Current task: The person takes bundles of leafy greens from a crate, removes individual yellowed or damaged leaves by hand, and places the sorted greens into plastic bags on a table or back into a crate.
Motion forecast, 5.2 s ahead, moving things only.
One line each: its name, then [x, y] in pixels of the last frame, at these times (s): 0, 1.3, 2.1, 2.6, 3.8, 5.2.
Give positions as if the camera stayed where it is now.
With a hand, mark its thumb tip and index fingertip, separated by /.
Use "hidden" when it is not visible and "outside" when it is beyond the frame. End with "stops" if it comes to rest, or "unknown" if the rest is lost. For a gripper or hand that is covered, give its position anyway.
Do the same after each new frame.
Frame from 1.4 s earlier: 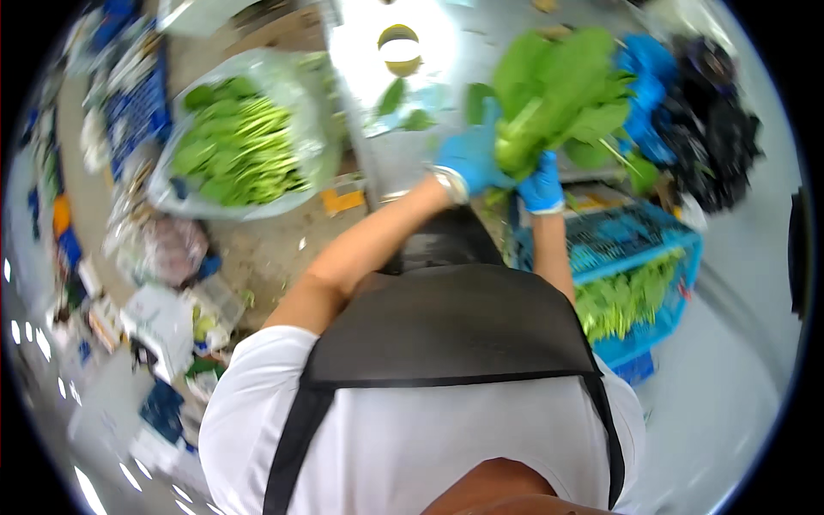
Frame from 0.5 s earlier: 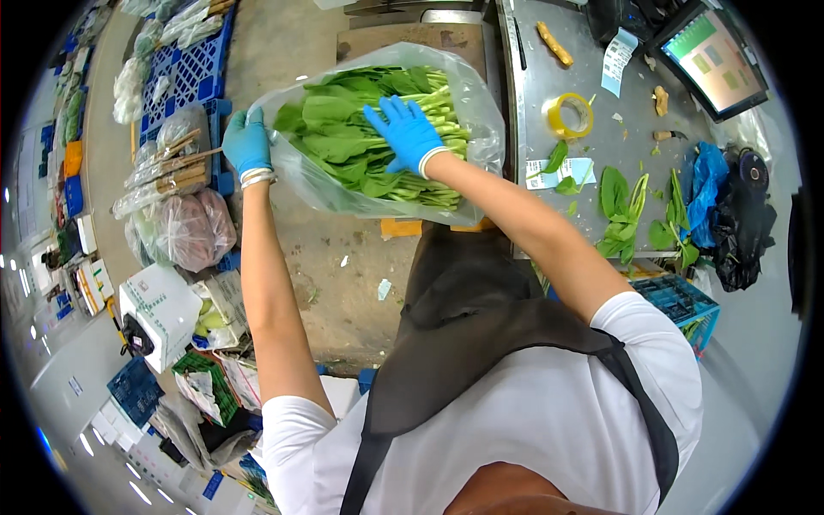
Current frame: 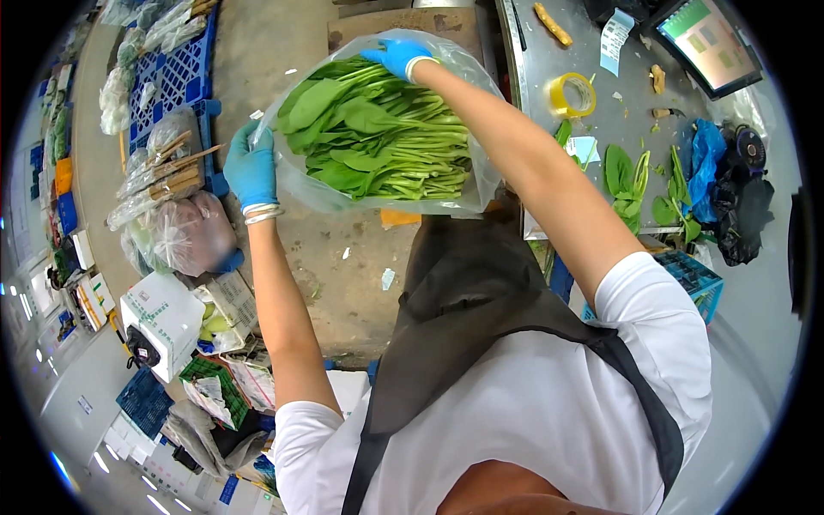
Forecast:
bunch of leafy greens: [367, 116] [379, 129] [378, 129] [380, 127] [376, 128] hidden
clear plastic bag of greens: [380, 126] [389, 129] [382, 138] [382, 130] [397, 129] [397, 129]
leafy green stalk: [628, 187] [628, 187] [628, 187] [628, 187] [628, 187] [618, 200]
left hand: [267, 129]/[259, 124] [352, 117]/[354, 96] [381, 123]/[376, 115] [380, 105]/[367, 116] [385, 126]/[374, 132] [573, 210]/[574, 203]
right hand: [366, 57]/[385, 55] [382, 129]/[372, 104] [365, 65]/[369, 55] [351, 36]/[360, 35] [394, 105]/[396, 99] [638, 156]/[646, 153]

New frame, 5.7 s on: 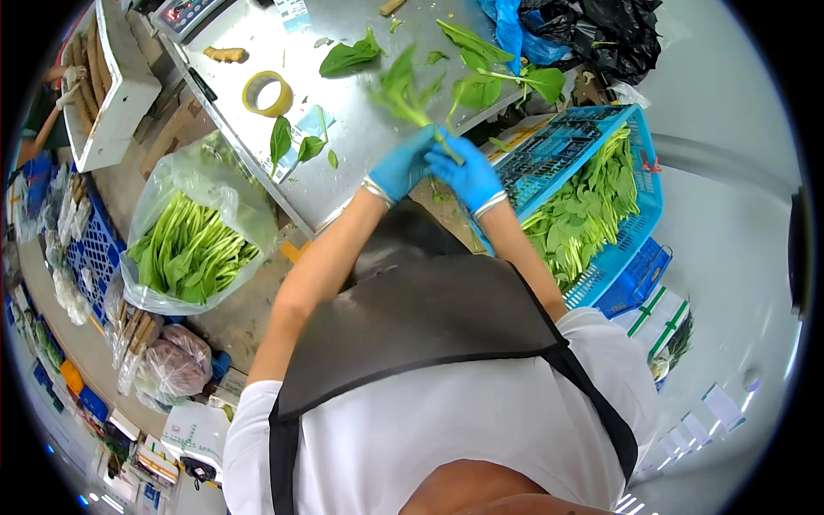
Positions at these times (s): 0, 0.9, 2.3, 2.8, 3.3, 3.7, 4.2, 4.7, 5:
leafy green stalk: [407, 94] [193, 234] hidden hidden hidden hidden hidden hidden hidden
small clump of loose leaves: [492, 71] [492, 71] [510, 70] [541, 97] hidden hidden hidden hidden hidden
left hand: [433, 136]/[447, 135] [284, 212]/[284, 175] [264, 201]/[274, 186] [404, 96]/[395, 70] [464, 89]/[464, 83] [555, 146]/[568, 134] [576, 208]/[585, 203] [620, 171]/[621, 160] [607, 144]/[603, 126]
right hand: [457, 137]/[446, 135] [297, 211]/[286, 190] [423, 71]/[427, 29] [561, 97]/[554, 82] [625, 242]/[624, 233] [562, 256]/[553, 245] [614, 144]/[603, 149] [610, 134]/[600, 142] [611, 133]/[602, 145]

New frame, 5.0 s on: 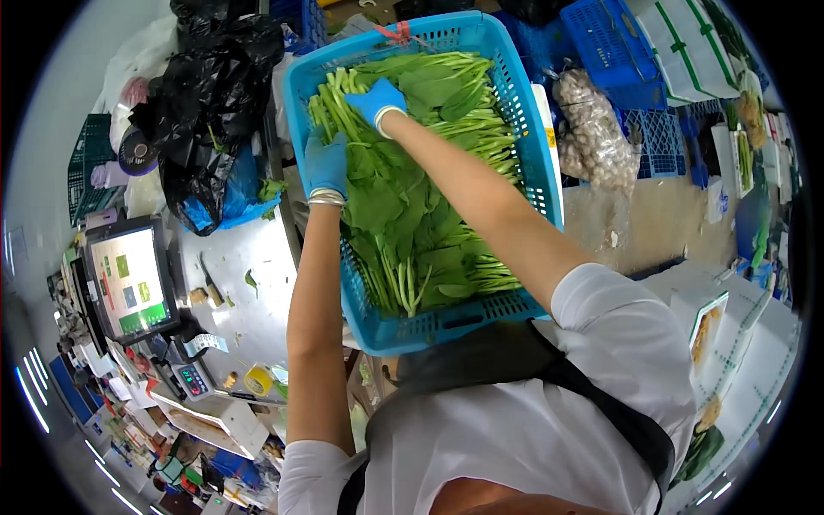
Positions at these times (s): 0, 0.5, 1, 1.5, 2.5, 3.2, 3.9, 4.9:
bunch of thick-stemmed leafy greens: [360, 144] [354, 146] [363, 149] [364, 134] [434, 233] [248, 409] [245, 404] [248, 328]
left hand: [336, 135]/[319, 127] [350, 81]/[321, 87] [355, 78]/[332, 75] [346, 82]/[327, 53] [396, 209]/[393, 161] [254, 363]/[199, 356] [244, 394]/[221, 387] [296, 354]/[292, 352]
right hand: [339, 97]/[369, 94] [341, 102]/[367, 102] [343, 103]/[369, 100] [372, 116]/[366, 87] [443, 245]/[408, 184] [265, 403]/[200, 414] [238, 409]/[215, 395] [276, 323]/[259, 311]

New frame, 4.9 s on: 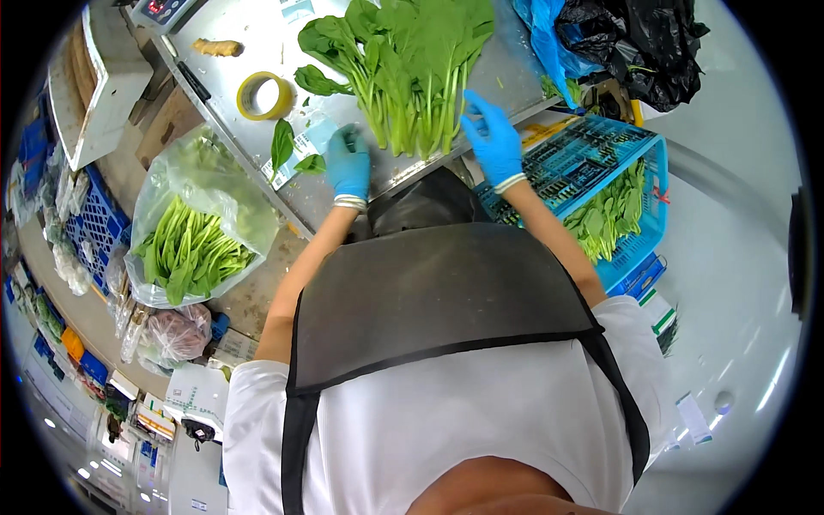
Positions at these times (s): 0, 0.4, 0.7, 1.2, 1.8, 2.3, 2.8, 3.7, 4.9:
bunch of thick-stemmed leafy greens: [409, 67] [398, 72] [405, 73] [408, 74] [412, 64] [408, 74] [413, 77] [441, 54] [419, 71]
long-stemmed green leaf: hidden hidden hidden hidden [450, 151] [566, 99] stops
left hand: [360, 137]/[350, 126] [402, 132]/[382, 123] [417, 123]/[399, 120] [424, 129]/[425, 113] [446, 130]/[443, 120] [399, 145]/[408, 125] [404, 130]/[418, 120] [461, 163]/[446, 112] [416, 132]/[410, 113]
right hand: [458, 124]/[464, 93] [422, 93]/[443, 73] [458, 122]/[456, 104] [436, 135]/[455, 122] [443, 163]/[443, 152] [450, 128]/[490, 106] [462, 120]/[449, 109] [481, 100]/[419, 94] [455, 120]/[463, 113]

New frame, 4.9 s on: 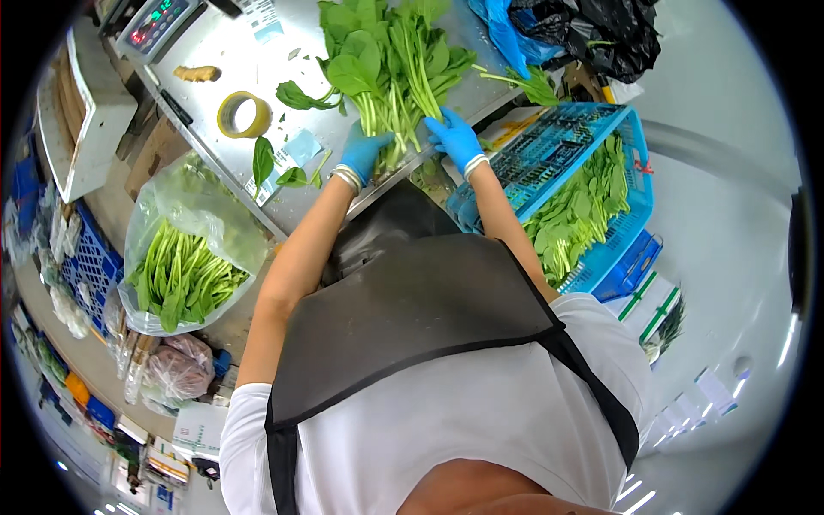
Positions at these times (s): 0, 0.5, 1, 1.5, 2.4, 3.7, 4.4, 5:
left hand: [391, 135]/[384, 118] [378, 133]/[380, 127] [379, 135]/[384, 130] [389, 136]/[394, 135] [390, 129]/[396, 132] [391, 134]/[398, 130] [385, 130]/[405, 128] [403, 135]/[415, 134]
right hand: [427, 118]/[434, 113] [414, 99]/[427, 76] [513, 91]/[505, 85] [398, 139]/[406, 132] [472, 102]/[463, 99] [440, 118]/[440, 126] [406, 119]/[417, 120] [432, 122]/[440, 126]

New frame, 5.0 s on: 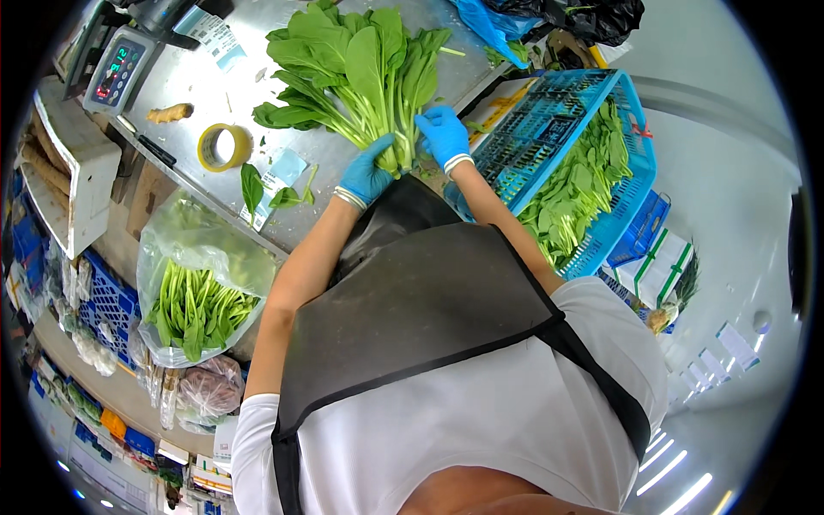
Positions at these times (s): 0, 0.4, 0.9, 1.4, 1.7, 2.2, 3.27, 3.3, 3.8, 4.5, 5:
clear plastic bag of greens: [203, 283] [203, 283] [203, 283] [203, 283] [203, 283] [220, 293] [180, 305] [180, 318] [166, 340] [184, 307] [341, 384]
bunch of thick-stemmed leafy greens: [363, 81] [364, 77] [379, 64] [379, 46] [252, 102] [150, 349] [170, 325] [170, 325] hidden hidden hidden
oval green leaf with stem: [422, 84] [453, 72] hidden hidden hidden hidden hidden hidden hidden hidden hidden
left hand: [387, 137]/[399, 133] [397, 129]/[409, 125] [399, 147]/[384, 132] [373, 167]/[333, 136] [264, 261]/[216, 248] [181, 356]/[179, 360] [154, 362]/[147, 356] [151, 364]/[145, 359] [150, 374]/[147, 371] [170, 370]/[172, 374] [515, 217]/[522, 198]
right hand: [415, 118]/[424, 120] [424, 128]/[426, 121] [422, 106]/[397, 105] [387, 101]/[347, 103] [315, 146]/[281, 158] [186, 336]/[158, 306] [250, 233]/[240, 207] [238, 233]/[228, 209] [186, 245]/[179, 235] [286, 285]/[264, 279] [597, 212]/[607, 196]

